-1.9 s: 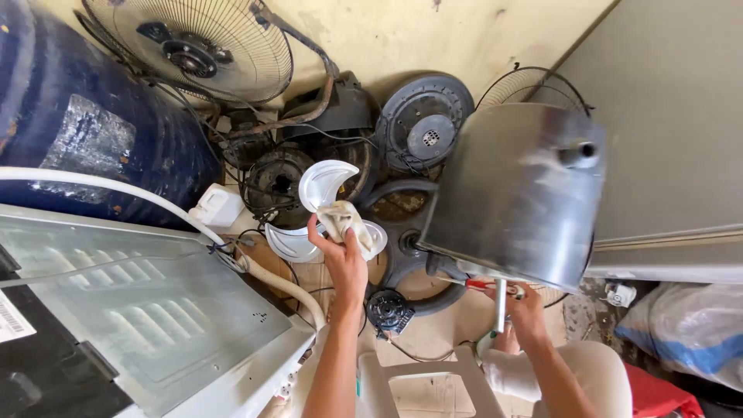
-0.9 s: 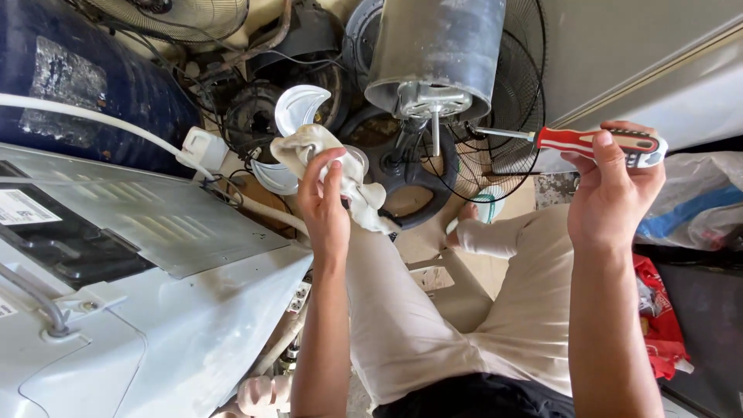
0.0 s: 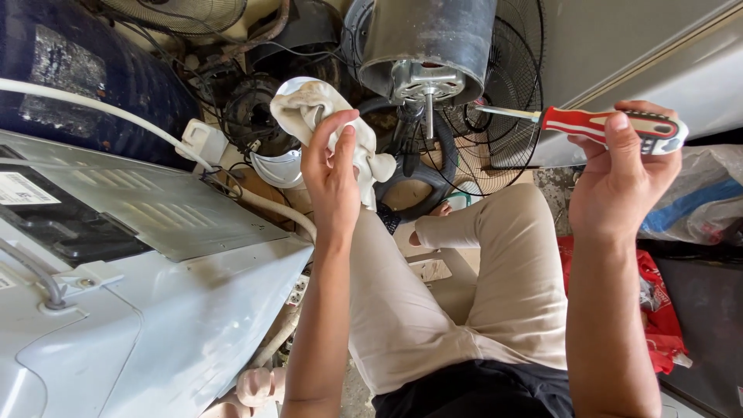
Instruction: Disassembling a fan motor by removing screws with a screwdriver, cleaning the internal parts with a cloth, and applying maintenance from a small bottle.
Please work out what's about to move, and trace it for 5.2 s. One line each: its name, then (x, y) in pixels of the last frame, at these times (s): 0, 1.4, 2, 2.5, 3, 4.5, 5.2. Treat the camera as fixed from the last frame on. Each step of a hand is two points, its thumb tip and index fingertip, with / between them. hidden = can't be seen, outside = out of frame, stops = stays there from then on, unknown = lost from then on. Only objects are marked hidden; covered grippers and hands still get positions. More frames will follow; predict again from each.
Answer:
stars-and-stripes screwdriver: (592, 124) outside (615, 27) outside outside outside outside
white cloth: (325, 130) outside outside outside outside outside outside
left hand: (348, 130)/(357, 116) outside outside outside outside (472, 1)/outside (465, 1)/outside
right hand: (618, 118)/(621, 110) outside (635, 88)/outside unknown

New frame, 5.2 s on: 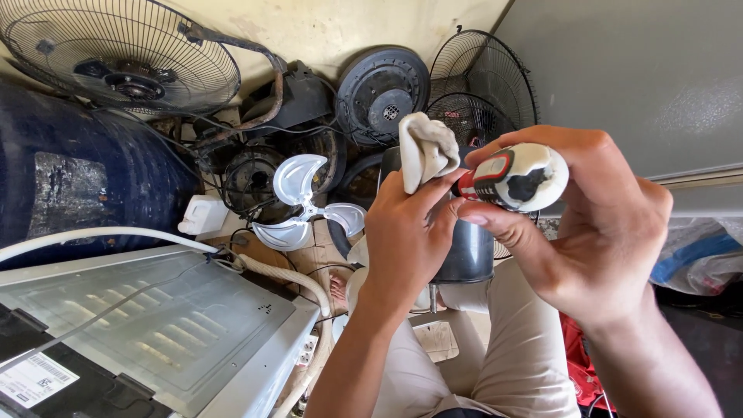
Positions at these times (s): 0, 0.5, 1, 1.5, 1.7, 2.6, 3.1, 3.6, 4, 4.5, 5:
stars-and-stripes screwdriver: (511, 179) (520, 187) (516, 185) (535, 182) (527, 174) (501, 153) (502, 143) (491, 144) (488, 173) (483, 144) (476, 157)
white cloth: (427, 151) (426, 150) (427, 152) (434, 155) (427, 154) (414, 148) (414, 149) (414, 147) (415, 147) (413, 145) (408, 143)
left hand: (459, 196)/(459, 169) (465, 198)/(455, 174) (456, 199)/(455, 176) (465, 201)/(461, 177) (462, 200)/(460, 174) (452, 195)/(446, 173) (456, 194)/(446, 173) (453, 195)/(448, 168) (459, 193)/(449, 174) (458, 191)/(447, 164) (446, 193)/(441, 173)
right hand: (462, 210)/(510, 151) (491, 231)/(487, 154) (457, 207)/(502, 148) (477, 143)/(512, 149) (464, 173)/(517, 126) (454, 189)/(549, 110) (462, 153)/(517, 74) (463, 161)/(483, 90) (456, 205)/(480, 151) (505, 168)/(513, 105) (451, 184)/(480, 142)

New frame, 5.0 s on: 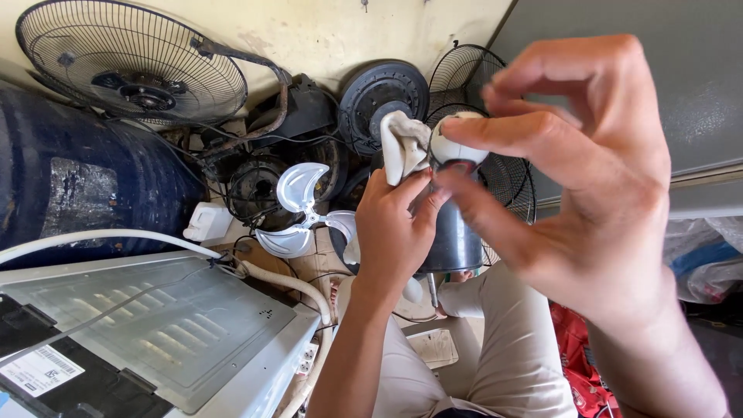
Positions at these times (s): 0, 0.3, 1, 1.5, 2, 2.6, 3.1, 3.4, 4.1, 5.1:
stars-and-stripes screwdriver: (456, 144) (459, 140) (469, 134) (458, 141) (462, 147) (467, 150) (470, 141) (467, 133) (464, 143) (467, 150)
left hand: (440, 192)/(436, 173) (447, 190)/(435, 170) (445, 187)/(432, 166) (443, 182)/(430, 157) (443, 181)/(430, 156) (443, 180)/(430, 155) (443, 179)/(433, 152) (445, 179)/(434, 153) (443, 178)/(430, 152) (442, 179)/(428, 154)
right hand: (436, 170)/(459, 130) (463, 157)/(492, 96) (432, 144)/(507, 89) (423, 150)/(477, 91) (442, 163)/(495, 95) (457, 173)/(455, 107) (480, 165)/(474, 91) (448, 146)/(482, 79) (468, 159)/(474, 102) (461, 166)/(460, 106)

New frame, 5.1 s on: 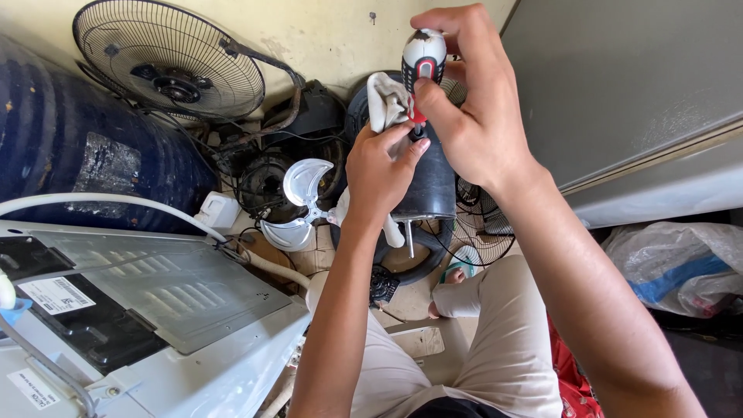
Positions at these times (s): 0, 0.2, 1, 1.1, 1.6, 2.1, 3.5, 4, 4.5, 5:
stars-and-stripes screwdriver: (423, 72) (429, 70) (517, 81) (478, 110) (453, 147) (463, 150) (468, 118) (441, 80) (447, 81) (443, 86)
white cloth: (387, 103) (385, 105) (386, 108) (387, 111) (377, 113) (383, 120) (392, 133) (390, 128) (389, 115) (387, 116)
left hand: (423, 142)/(414, 124) (424, 144)/(414, 125) (428, 153)/(416, 130) (427, 155)/(416, 130) (406, 144)/(410, 128) (412, 144)/(414, 127) (425, 154)/(423, 136) (420, 157)/(416, 141) (425, 145)/(419, 136) (422, 145)/(421, 138)
right hand: (419, 86)/(415, 33) (391, 81)/(423, 23) (484, 87)/(487, 50) (439, 127)/(440, 97) (432, 151)/(426, 142) (426, 165)/(421, 141) (502, 85)/(533, 141) (401, 72)/(417, 80) (409, 70)/(425, 83) (399, 82)/(420, 93)

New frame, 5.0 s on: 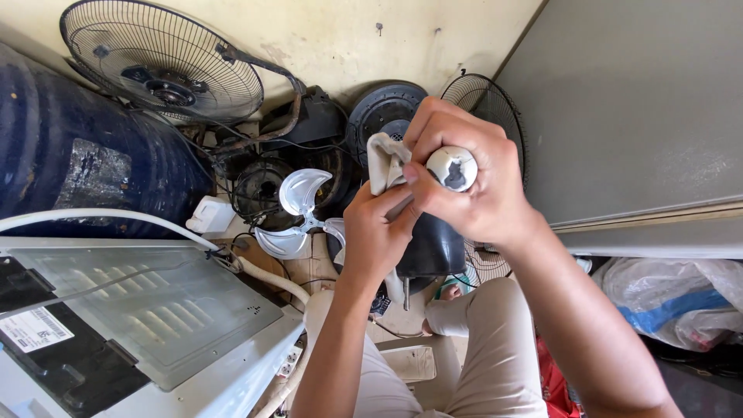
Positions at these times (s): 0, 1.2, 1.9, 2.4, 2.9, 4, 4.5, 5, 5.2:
stars-and-stripes screwdriver: (449, 170) (430, 171) (417, 198) (421, 183) (416, 179) (412, 196) (409, 194) (416, 177) (413, 179)
white cloth: (387, 163) (384, 156) (383, 155) (385, 153) (383, 149) (377, 150) (379, 148) stops
left hand: (423, 197)/(422, 187) (422, 194)/(413, 175) (422, 191)/(415, 170) (429, 195)/(412, 166) (427, 191)/(414, 170) (426, 192)/(414, 181) (420, 189)/(416, 172) (424, 189)/(409, 161) (407, 189)/(405, 185)
right hand: (400, 162)/(423, 174) (410, 181)/(427, 148) (450, 185)/(423, 180) (414, 161)/(440, 139) (449, 175)/(418, 141) (440, 196)/(405, 192) (438, 183)/(412, 171) (431, 167)/(424, 137) (404, 197)/(405, 133)

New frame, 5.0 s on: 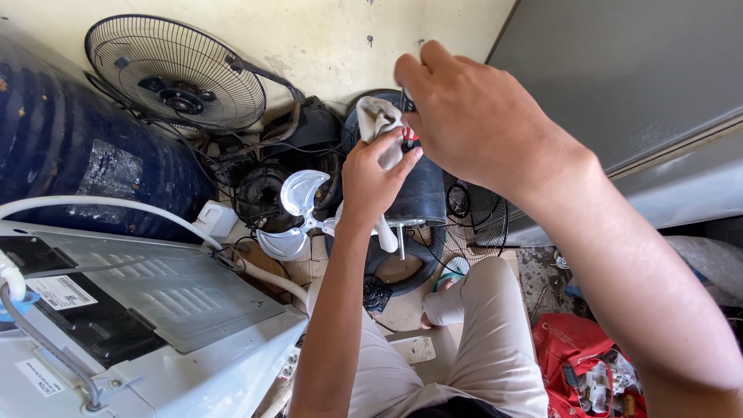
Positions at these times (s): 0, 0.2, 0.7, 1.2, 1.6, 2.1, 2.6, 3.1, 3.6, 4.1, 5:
stars-and-stripes screwdriver: (409, 121) (407, 121) (401, 121) (405, 123) (390, 122) (397, 102) (394, 104) (412, 96) (405, 99) (426, 96) (424, 93)
left hand: (416, 152)/(403, 133) (402, 155)/(401, 152) (408, 158)/(398, 156) (407, 159)/(397, 154) (403, 159)/(401, 140) (407, 154)/(402, 139) (408, 154)/(402, 142) (413, 156)/(408, 144) (411, 154)/(405, 145) (409, 159)/(405, 141) (411, 161)/(410, 147)
right hand: (420, 112)/(414, 87) (400, 135)/(399, 85) (405, 134)/(389, 107) (397, 131)/(402, 99) (416, 120)/(389, 110) (386, 111)/(399, 82) (412, 116)/(394, 95) (395, 105)/(419, 77) (392, 115)/(403, 79) (435, 115)/(411, 89) (433, 109)/(415, 62)

